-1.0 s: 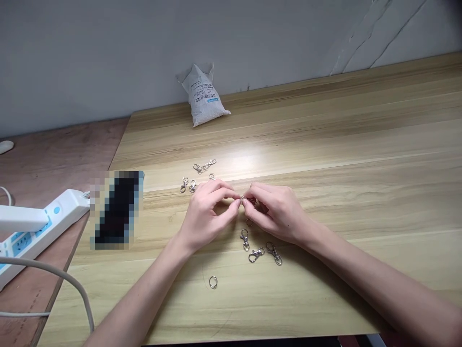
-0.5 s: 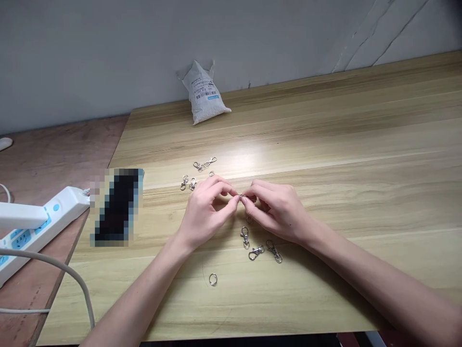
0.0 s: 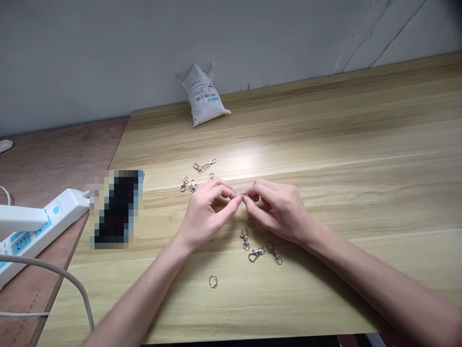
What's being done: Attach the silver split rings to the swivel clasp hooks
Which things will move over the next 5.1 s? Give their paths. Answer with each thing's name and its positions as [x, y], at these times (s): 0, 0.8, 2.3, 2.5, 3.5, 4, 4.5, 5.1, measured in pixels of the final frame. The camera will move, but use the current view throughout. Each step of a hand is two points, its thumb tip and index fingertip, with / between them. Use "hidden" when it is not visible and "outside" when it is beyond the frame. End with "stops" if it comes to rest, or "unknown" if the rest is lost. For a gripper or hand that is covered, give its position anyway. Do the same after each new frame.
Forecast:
silver split ring: [241, 197] [241, 198] [242, 198] [242, 199] [233, 195] [217, 197] stops
left hand: [240, 198]/[237, 204] [238, 199]/[243, 200] [238, 201]/[243, 200] [237, 200]/[239, 201] [226, 196]/[227, 200] [198, 223]/[196, 203] [174, 242]/[170, 219] [203, 202]/[192, 177]
right hand: [247, 198]/[249, 202] [246, 203]/[248, 206] [246, 201]/[252, 208] [245, 203]/[251, 210] [249, 200]/[238, 195] [244, 209]/[235, 202] [238, 248]/[224, 212] [251, 261]/[234, 220]

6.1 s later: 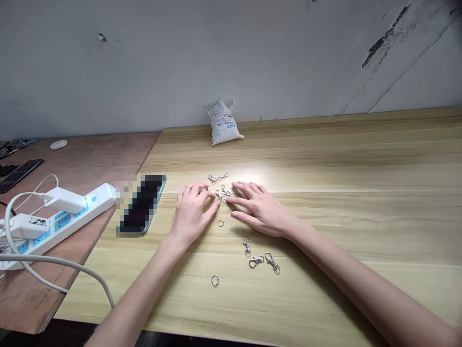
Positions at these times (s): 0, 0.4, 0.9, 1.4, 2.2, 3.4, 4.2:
silver swivel clasp: [220, 197] [226, 191] [230, 186] [233, 190] [244, 192] [244, 197] [232, 202]
silver split ring: hidden hidden hidden hidden [243, 193] [243, 196] [228, 202]
left hand: [217, 202]/[215, 202] [224, 196]/[221, 197] [231, 190]/[227, 190] [232, 195]/[233, 196] [242, 194]/[243, 197] [239, 195]/[244, 197] [226, 202]/[228, 204]
right hand: [234, 216]/[226, 203] [240, 203]/[234, 196] [237, 203]/[233, 192] [243, 202]/[232, 188] [250, 195]/[248, 198] [246, 195]/[251, 210] [241, 202]/[238, 198]

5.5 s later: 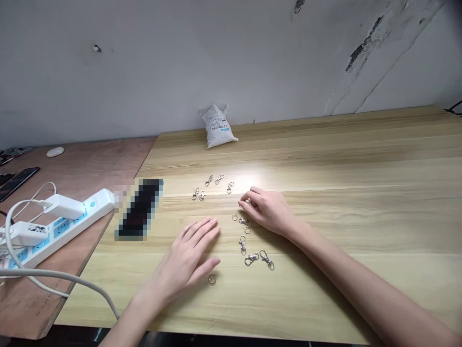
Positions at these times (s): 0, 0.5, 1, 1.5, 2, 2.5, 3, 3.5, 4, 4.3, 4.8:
silver swivel clasp: [244, 222] [246, 222] [227, 222] [216, 223] [223, 221] [230, 220] stops
silver swivel clasp: [248, 201] [248, 202] [249, 202] [231, 216] [241, 222] stops
silver swivel clasp: [230, 188] [230, 188] [230, 188] [230, 188] [230, 188] [230, 188] [231, 186] [228, 195] [235, 196] [240, 197] [239, 197]
left hand: [216, 257]/[223, 228] [235, 244]/[242, 219] [213, 244]/[222, 218] [212, 246]/[220, 224] [215, 236]/[222, 216] [199, 219]/[207, 208] [230, 192]/[233, 184] [230, 198]/[230, 195] [226, 187]/[226, 194] [236, 196]/[237, 198] [233, 198]/[235, 200]
right hand: [243, 202]/[245, 205] [243, 202]/[245, 206] [243, 204]/[242, 204] [236, 216]/[235, 219] [236, 213]/[225, 202] [244, 200]/[228, 207] [258, 179]/[249, 190] [250, 187]/[247, 195] [249, 188]/[247, 195] [242, 200]/[236, 196] [248, 197]/[242, 198]

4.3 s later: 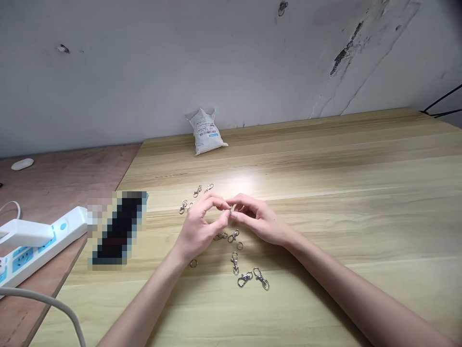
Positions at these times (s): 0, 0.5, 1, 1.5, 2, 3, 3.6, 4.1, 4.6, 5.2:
silver swivel clasp: [231, 210] [229, 208] [231, 219] [229, 218] [228, 213] [231, 209] [231, 214] [233, 238] hidden hidden
silver split ring: [230, 211] [228, 210] [230, 216] [228, 217] [228, 213] [231, 209] [230, 214] hidden hidden [201, 238]
left hand: [226, 210]/[227, 213] [223, 212]/[225, 213] [227, 216]/[230, 217] [224, 216]/[226, 218] [223, 214]/[228, 215] [227, 212]/[228, 209] [226, 215]/[233, 217] [232, 229]/[230, 234] [221, 221]/[221, 223] [187, 232]/[195, 222]
right hand: [232, 215]/[226, 210] [239, 211]/[233, 212] [241, 212]/[230, 208] [233, 219]/[229, 222] [239, 217]/[227, 215] [236, 213]/[231, 216] [236, 219]/[231, 220] [233, 239]/[233, 252] [238, 211]/[235, 215] [232, 220]/[228, 218]

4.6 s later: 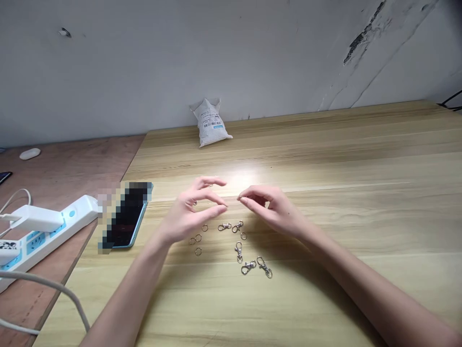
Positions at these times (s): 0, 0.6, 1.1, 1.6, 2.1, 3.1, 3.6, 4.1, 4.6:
silver swivel clasp: [224, 227] [224, 227] [227, 241] [228, 253] stops
silver swivel clasp: [194, 199] [194, 199] [195, 197] [212, 201] [236, 207] [232, 220] [231, 215] [230, 221] [230, 214]
left hand: [225, 211]/[226, 213] [191, 222]/[198, 213] [194, 201]/[196, 195] [198, 201]/[199, 203] [232, 208]/[237, 205] [230, 215]/[234, 216] [228, 214]/[233, 214] [227, 216]/[229, 219] [224, 213]/[227, 216]
right hand: [242, 202]/[238, 206] [235, 211]/[231, 210] [228, 236]/[216, 245] [243, 201]/[232, 212] [236, 214]/[235, 226] [235, 210]/[242, 224] [234, 212]/[232, 222] [233, 218]/[236, 225] [238, 205]/[229, 214]

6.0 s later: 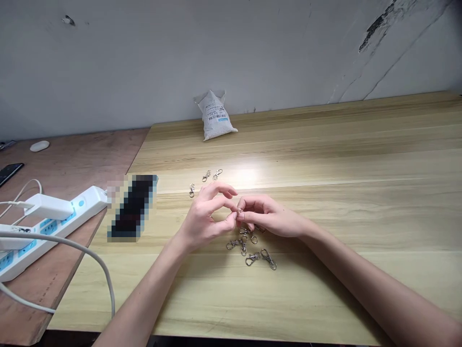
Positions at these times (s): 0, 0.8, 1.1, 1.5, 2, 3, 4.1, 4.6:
silver swivel clasp with ring: [192, 191] [192, 191] [192, 191] [192, 191] hidden hidden [189, 186] [215, 192]
silver split ring: [238, 213] [233, 208] [234, 209] [235, 207] [235, 205] [232, 203] [214, 214] [214, 214]
left hand: [233, 212]/[236, 214] [230, 204]/[232, 207] [231, 204]/[233, 206] [233, 208]/[233, 208] [231, 203]/[233, 205] [231, 205]/[232, 207] [196, 185]/[191, 187] [216, 194]/[211, 193]
right hand: [238, 217]/[242, 224] [236, 213]/[240, 221] [240, 212]/[239, 225] [233, 214]/[241, 227] [240, 201]/[245, 219] [247, 206]/[240, 208] [229, 234]/[220, 222] [233, 219]/[223, 199]

